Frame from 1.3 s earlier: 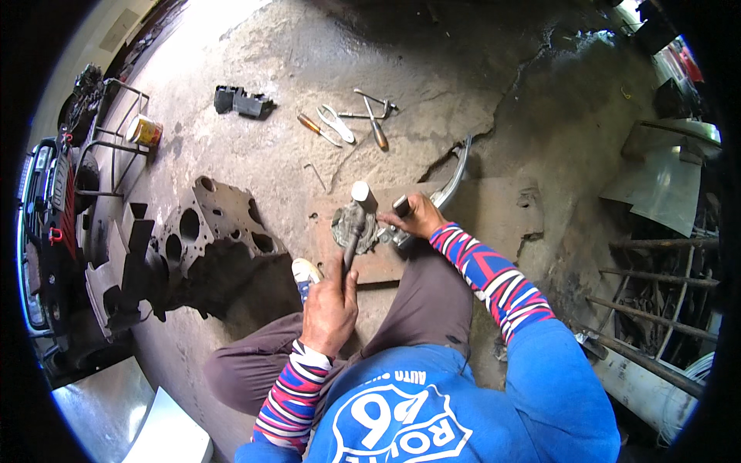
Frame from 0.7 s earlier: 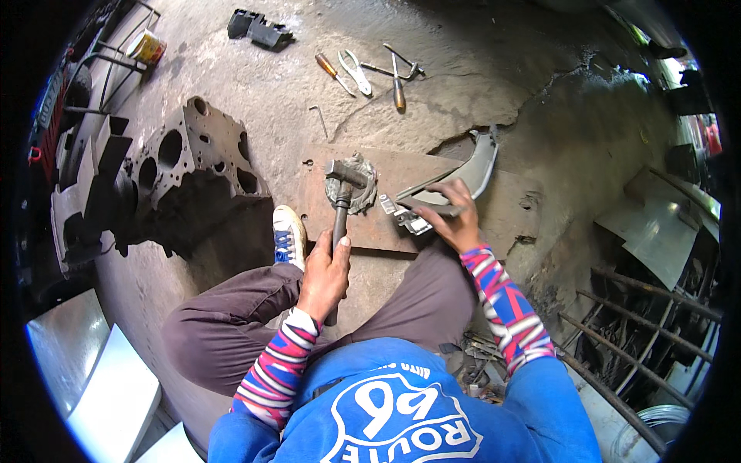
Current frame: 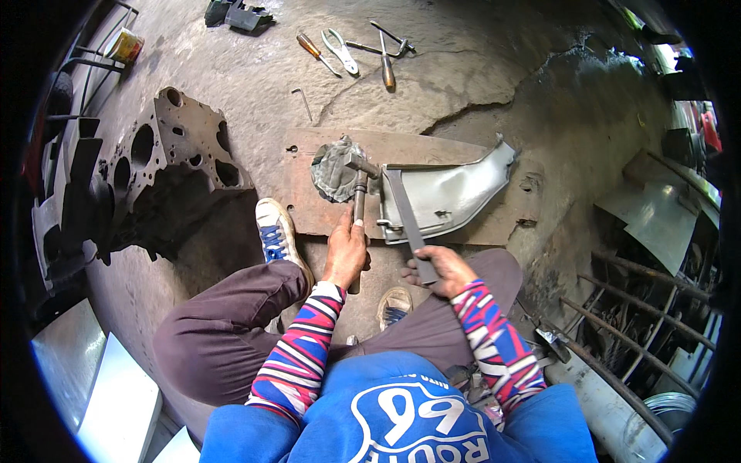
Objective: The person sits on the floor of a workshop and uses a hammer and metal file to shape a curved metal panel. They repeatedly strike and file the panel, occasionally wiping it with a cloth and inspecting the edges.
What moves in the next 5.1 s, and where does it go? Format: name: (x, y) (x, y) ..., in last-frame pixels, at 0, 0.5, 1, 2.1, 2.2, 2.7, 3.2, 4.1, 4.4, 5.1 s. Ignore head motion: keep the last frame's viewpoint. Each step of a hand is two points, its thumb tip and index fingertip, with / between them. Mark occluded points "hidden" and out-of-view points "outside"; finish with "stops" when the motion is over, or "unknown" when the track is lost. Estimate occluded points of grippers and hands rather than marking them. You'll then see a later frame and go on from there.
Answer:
metal hammer: (360, 203) (366, 187) (371, 132) (348, 175) (347, 178) (347, 190) (350, 172) (380, 143) (376, 140) (378, 191)
flat metal file: (410, 226) (390, 215) (388, 212) (393, 214) (393, 213) (414, 222) (431, 201) (431, 191) (430, 192) (429, 185)
curved metal panel: (449, 194) (449, 194) (449, 194) (449, 194) (449, 194) (446, 197) (444, 190) (428, 211) (426, 213) (426, 206)
left hand: (359, 223)/(354, 206) (357, 214)/(359, 188) (371, 182)/(372, 147) (342, 197)/(335, 207) (340, 202)/(336, 212) (371, 219)/(351, 219) (372, 193)/(350, 192) (374, 169)/(364, 158) (370, 168)/(358, 160) (380, 215)/(369, 218)
right hand: (418, 249)/(413, 255) (388, 242)/(381, 257) (384, 244)/(377, 259) (392, 248)/(389, 263) (396, 249)/(393, 264) (422, 245)/(419, 251) (461, 220)/(466, 224) (462, 210)/(473, 214) (460, 210)/(471, 218) (458, 205)/(468, 211)

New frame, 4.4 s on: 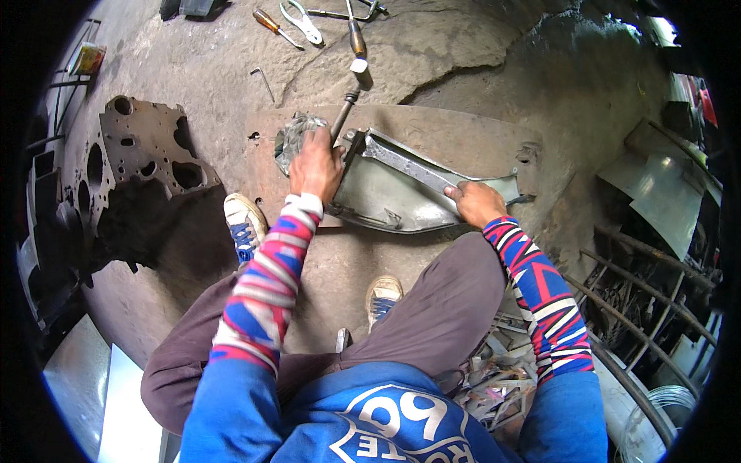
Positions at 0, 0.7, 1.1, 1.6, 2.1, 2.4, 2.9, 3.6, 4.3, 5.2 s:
metal hammer: (344, 116) (352, 174) (343, 187) (309, 118) (305, 159) (307, 167) (356, 192) (355, 194) (344, 180) (306, 195)
flat metal file: (413, 169) (411, 162) (409, 159) (398, 157) (397, 156) (414, 168) (451, 172) (431, 150) (409, 158) (396, 157)
curved metal panel: (411, 192) (410, 185) (410, 182) (407, 177) (402, 173) (411, 175) (448, 165) (460, 174) (465, 149) (465, 149)
left hand: (340, 149)/(326, 141) (356, 202)/(345, 205) (347, 217)/(337, 217) (319, 179)/(315, 173) (317, 189)/(304, 200) (330, 192)/(316, 197) (377, 219)/(373, 216) (378, 221)/(373, 218) (343, 226)/(336, 215) (294, 239)/(271, 242)
right hand: (449, 188)/(461, 196) (446, 183)/(458, 189) (442, 180)/(454, 186) (436, 173)/(447, 182) (434, 172)/(444, 179) (456, 196)/(453, 177) (480, 189)/(479, 173) (442, 134)/(441, 143) (400, 157)/(402, 148) (385, 165)/(399, 138)

